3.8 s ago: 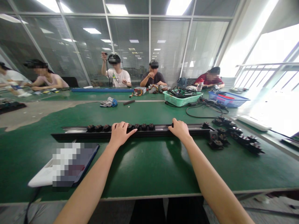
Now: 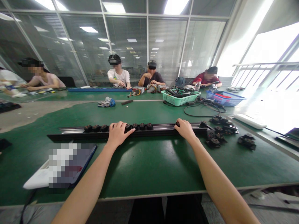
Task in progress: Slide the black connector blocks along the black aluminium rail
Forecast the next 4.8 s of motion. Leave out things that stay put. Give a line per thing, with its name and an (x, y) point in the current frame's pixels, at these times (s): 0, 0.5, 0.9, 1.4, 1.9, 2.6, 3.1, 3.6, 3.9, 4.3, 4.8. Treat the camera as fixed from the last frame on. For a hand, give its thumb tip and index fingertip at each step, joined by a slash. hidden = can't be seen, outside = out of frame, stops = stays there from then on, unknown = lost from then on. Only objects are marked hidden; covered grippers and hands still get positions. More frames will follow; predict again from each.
black connector block: (179, 124) (180, 124) (181, 124) (181, 124) (182, 124) (184, 124) (185, 124) stops
right hand: (176, 125)/(176, 124) (177, 125)/(177, 123) (177, 125)/(178, 124) (179, 125)/(179, 123) (180, 125)/(180, 123) (181, 125)/(182, 123) (183, 125)/(184, 123) stops

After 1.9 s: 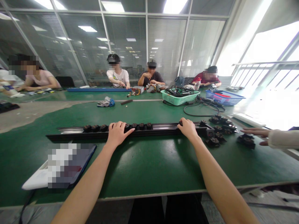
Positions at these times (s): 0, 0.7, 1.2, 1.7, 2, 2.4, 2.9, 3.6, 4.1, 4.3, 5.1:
black connector block: (182, 124) (184, 124) (185, 124) (186, 123) (186, 123) (187, 123) (187, 124) (190, 124) (191, 123) (193, 124) (194, 123)
right hand: (179, 124)/(180, 123) (181, 124)/(182, 123) (182, 124)/(183, 122) (183, 124)/(185, 122) (183, 124)/(185, 122) (183, 125)/(186, 123) (184, 124)/(185, 123) (187, 124)/(189, 123) (188, 124)/(190, 122) (190, 124)/(192, 122) (191, 124)/(193, 123)

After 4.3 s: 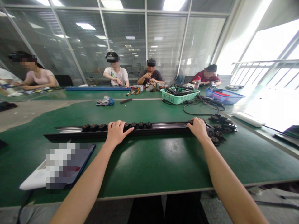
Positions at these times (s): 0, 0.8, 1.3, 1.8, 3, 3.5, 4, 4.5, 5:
black connector block: (192, 123) (194, 122) (196, 122) (196, 122) (199, 122) (201, 122) (202, 122) stops
right hand: (189, 123)/(192, 121) (191, 123)/(193, 122) (193, 123)/(195, 121) (192, 122)/(195, 122) (196, 122)/(199, 121) (198, 122)/(200, 121) stops

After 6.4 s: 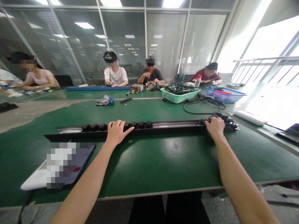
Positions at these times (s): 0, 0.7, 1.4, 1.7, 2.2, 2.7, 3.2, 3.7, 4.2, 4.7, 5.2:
right hand: (206, 121)/(209, 120) (214, 121)/(216, 116) (182, 118)/(180, 117) (148, 127)/(150, 125) (146, 126)/(148, 125) (148, 125)/(149, 124) (147, 126)/(151, 123) (149, 125)/(151, 125) stops

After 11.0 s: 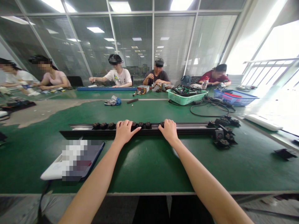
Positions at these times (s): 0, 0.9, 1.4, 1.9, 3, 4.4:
black connector block: (163, 125) (164, 125) (164, 125) (166, 125) (166, 125) (170, 125)
right hand: (161, 125)/(164, 125) (162, 124)/(165, 125) (162, 124)/(165, 125) (164, 124)/(166, 124) (164, 125)/(166, 125) (167, 125)/(169, 125)

